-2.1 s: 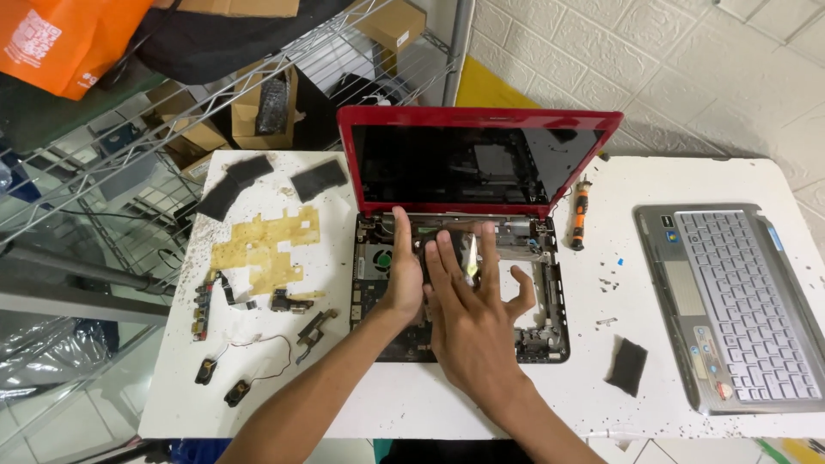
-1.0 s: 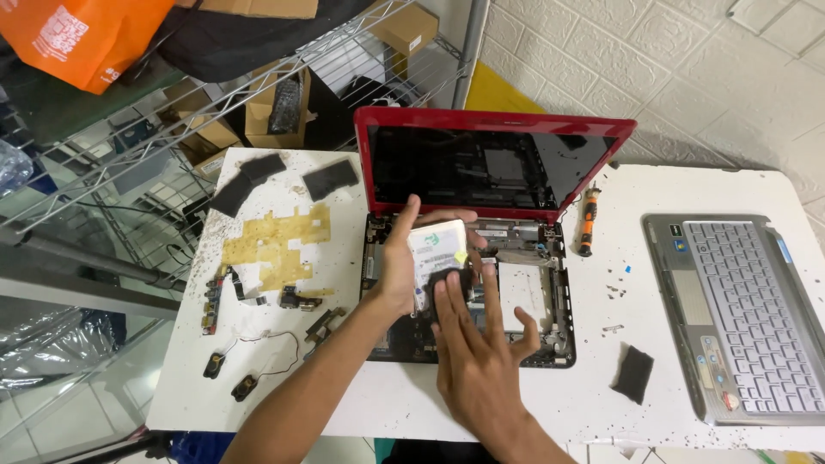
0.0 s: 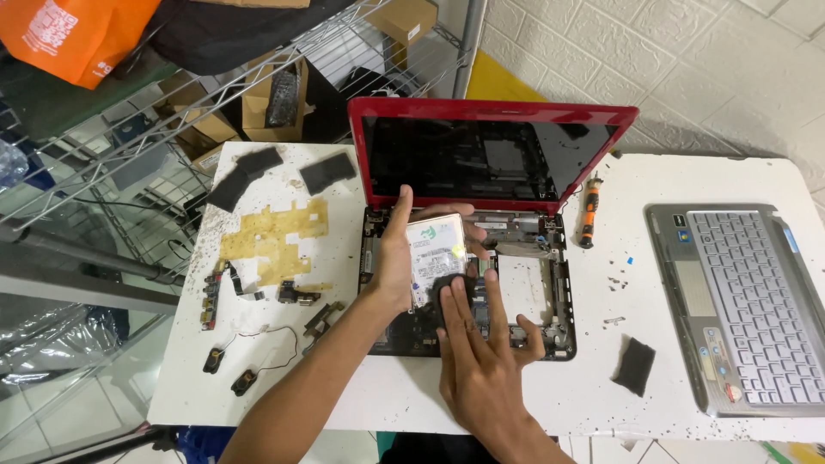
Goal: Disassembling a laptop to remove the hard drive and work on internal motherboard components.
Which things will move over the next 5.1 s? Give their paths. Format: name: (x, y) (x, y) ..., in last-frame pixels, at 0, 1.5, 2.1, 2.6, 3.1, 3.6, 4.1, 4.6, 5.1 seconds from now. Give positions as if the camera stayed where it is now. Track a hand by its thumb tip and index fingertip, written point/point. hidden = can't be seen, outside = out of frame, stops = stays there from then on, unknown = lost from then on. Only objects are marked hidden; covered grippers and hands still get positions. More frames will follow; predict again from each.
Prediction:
laptop hard drive with white label and silver back: (437, 259) (403, 223) (362, 200) (378, 208) (393, 212) stops
black sponge pad: (451, 294) (526, 225) (500, 192) (518, 186) (537, 179) (547, 195) (569, 194) (555, 201) (536, 189)
left hand: (407, 189)/(476, 212) (361, 169)/(420, 162) (325, 161)/(358, 143) (348, 167)/(356, 144) (363, 167)/(376, 144) (361, 159)/(369, 154) stops
right hand: (442, 331)/(444, 291) (556, 226)/(545, 217) (493, 199)/(489, 200) (458, 185)/(459, 192) (532, 170)/(533, 172) (553, 200)/(547, 210) (573, 197)/(562, 196) (553, 202)/(545, 198) (545, 195)/(530, 188)

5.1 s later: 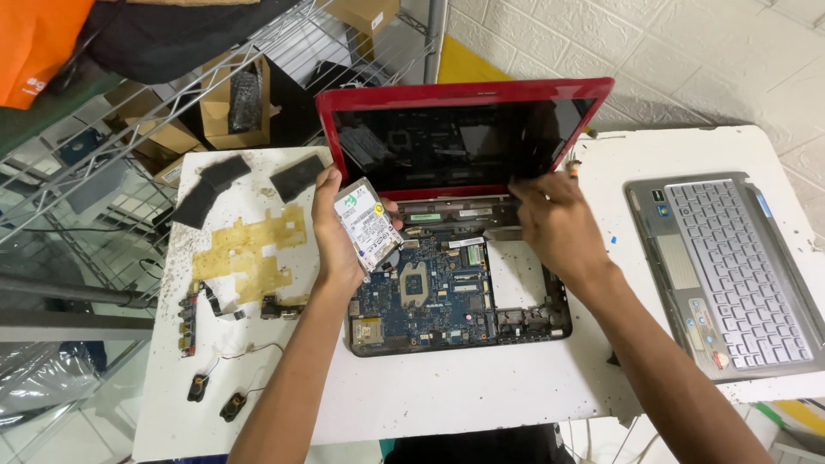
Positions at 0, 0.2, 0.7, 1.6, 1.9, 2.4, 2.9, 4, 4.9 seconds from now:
laptop hard drive with white label and silver back: (367, 224) (368, 225) (367, 225) (355, 221) (345, 217) (325, 216) (313, 215) (312, 215) (355, 232)
black sponge pad: (520, 188) (526, 185) (505, 190) (448, 120) (419, 178) (367, 137) (340, 119) (467, 184) (477, 213)
left hand: (336, 176)/(347, 164) (336, 176)/(349, 166) (333, 176)/(349, 167) (316, 169)/(338, 157) (303, 169)/(332, 151) (265, 172)/(320, 142) (246, 167)/(314, 142) (252, 164)/(313, 148) (275, 190)/(352, 166)
right hand: (530, 194)/(514, 188) (538, 191)/(519, 180) (506, 204)/(492, 193) (463, 144)/(432, 134) (419, 196)/(406, 193) (366, 158)/(352, 156) (338, 145)/(321, 134) (471, 201)/(451, 195) (496, 207)/(486, 188)

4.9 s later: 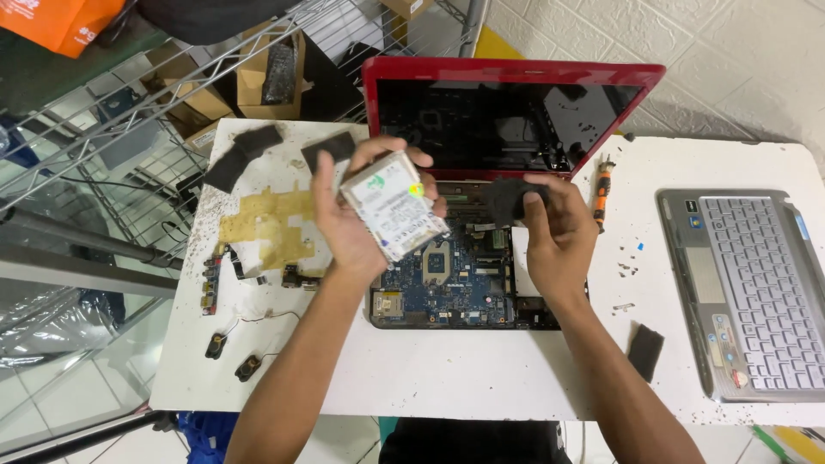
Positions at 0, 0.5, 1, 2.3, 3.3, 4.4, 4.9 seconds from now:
laptop hard drive with white label and silver back: (394, 206) (417, 227) (416, 227) (488, 269) outside (477, 442) (410, 388)
black sponge pad: (516, 201) (455, 240) (454, 256) (489, 338) outside (469, 454) (403, 382)
left hand: (319, 156)/(399, 139) (375, 176)/(423, 172) (366, 174)/(418, 172) (436, 195)/(512, 205) outside/(514, 392) (416, 409)/(500, 390) (360, 336)/(442, 338)
right hand: (535, 196)/(527, 176) (457, 259)/(448, 258) (460, 278)/(448, 270) (513, 377)/(479, 345) outside outside/(459, 454) (399, 430)/(376, 396)

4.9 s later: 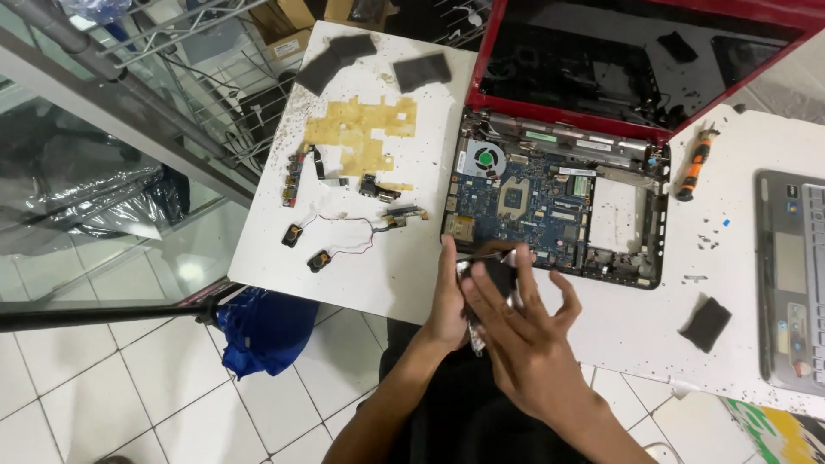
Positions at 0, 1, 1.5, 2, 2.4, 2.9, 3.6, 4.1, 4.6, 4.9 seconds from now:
laptop hard drive with white label and silver back: (487, 296) (511, 275) (533, 271) (599, 173) (566, 184) (573, 166) (583, 180) (574, 174) stops
black sponge pad: (490, 284) (514, 268) (530, 293) (628, 150) (611, 147) (561, 186) (602, 142) (566, 169) (569, 159) (568, 158)
left hand: (446, 240)/(526, 256) (474, 235)/(533, 227) (499, 227)/(560, 234) (586, 116)/(628, 145) (549, 126)/(540, 136) (546, 120)/(603, 173) (539, 120)/(605, 138) (528, 124)/(614, 144) (528, 125)/(610, 147) (535, 115)/(614, 125)
right hand: (475, 329)/(467, 288) (511, 314)/(498, 274) (530, 314)/(513, 288) (629, 185)/(600, 163) (614, 170)/(598, 146) (570, 200)/(548, 189) (594, 167)/(586, 148) (572, 199)/(554, 167) (567, 206)/(549, 158) (563, 197)/(556, 151)

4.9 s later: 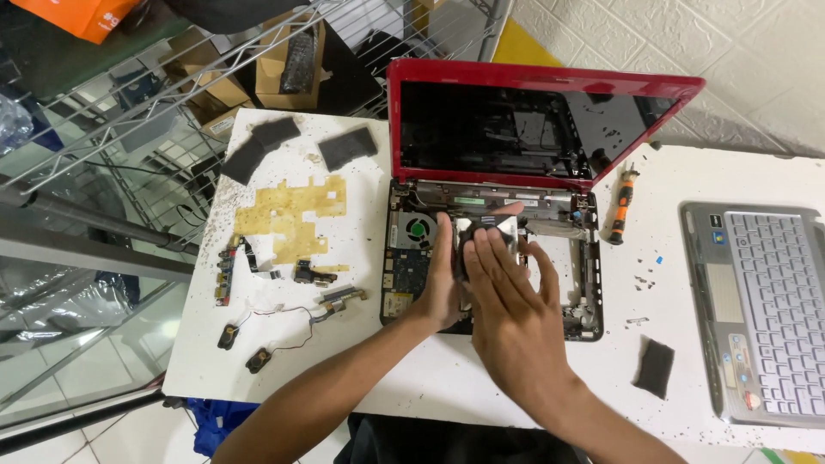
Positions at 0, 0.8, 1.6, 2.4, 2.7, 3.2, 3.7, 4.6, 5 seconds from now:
laptop hard drive with white label and silver back: (487, 260) (481, 256) (486, 259) (497, 267) (489, 260) (504, 275) (493, 269) (490, 263) (487, 258)
black sponge pad: (478, 250) (477, 271) (477, 274) (493, 257) (483, 265) (500, 261) (481, 286) (483, 273) (478, 269)
left hand: (439, 215)/(522, 207) (440, 216)/(509, 201) (439, 224)/(512, 207) (460, 231)/(525, 215) (448, 228)/(522, 236) (450, 231)/(523, 232) (449, 232)/(521, 217) (446, 234)/(530, 257) (442, 224)/(520, 242)
right hand: (481, 286)/(464, 248) (489, 311)/(461, 270) (493, 309)/(458, 277) (496, 306)/(472, 269) (498, 293)/(472, 263) (509, 298)/(500, 253) (500, 325)/(468, 289) (496, 314)/(470, 273) (493, 310)/(463, 271)

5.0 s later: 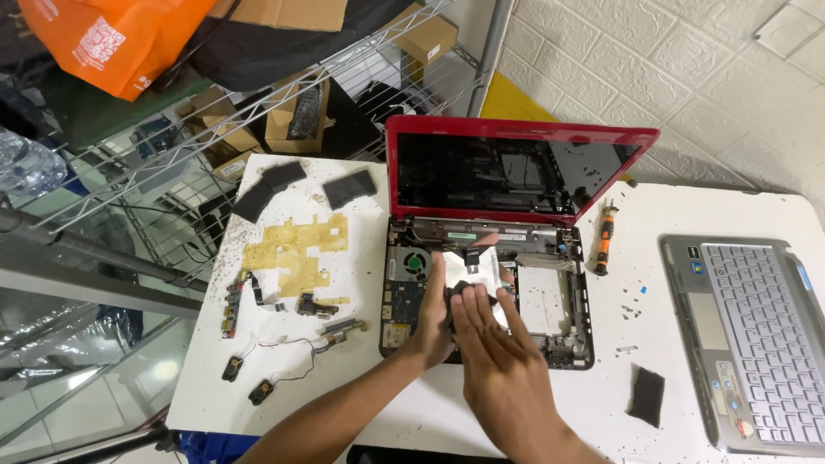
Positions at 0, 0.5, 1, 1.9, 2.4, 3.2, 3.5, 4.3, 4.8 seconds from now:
laptop hard drive with white label and silver back: (474, 287) (481, 286) (474, 285) (471, 288) (496, 296) (492, 298) (491, 294) (473, 277) (467, 268)
black sponge pad: (465, 298) (479, 279) (466, 276) (462, 300) (507, 296) (516, 302) (488, 321) (487, 361) (547, 295)
left hand: (433, 257)/(504, 273) (448, 254)/(508, 279) (437, 252)/(496, 239) (432, 257)/(495, 241) (470, 255)/(524, 246) (463, 260)/(498, 294) (463, 250)/(527, 282) (445, 234)/(503, 235) (436, 229)/(489, 228)
right hand: (481, 336)/(452, 299) (486, 311)/(468, 273) (488, 306)/(461, 271) (489, 332)/(449, 299) (513, 347)/(497, 308) (543, 355)/(508, 296) (508, 359)/(480, 314) (508, 377)/(486, 355) (575, 313)/(561, 287)

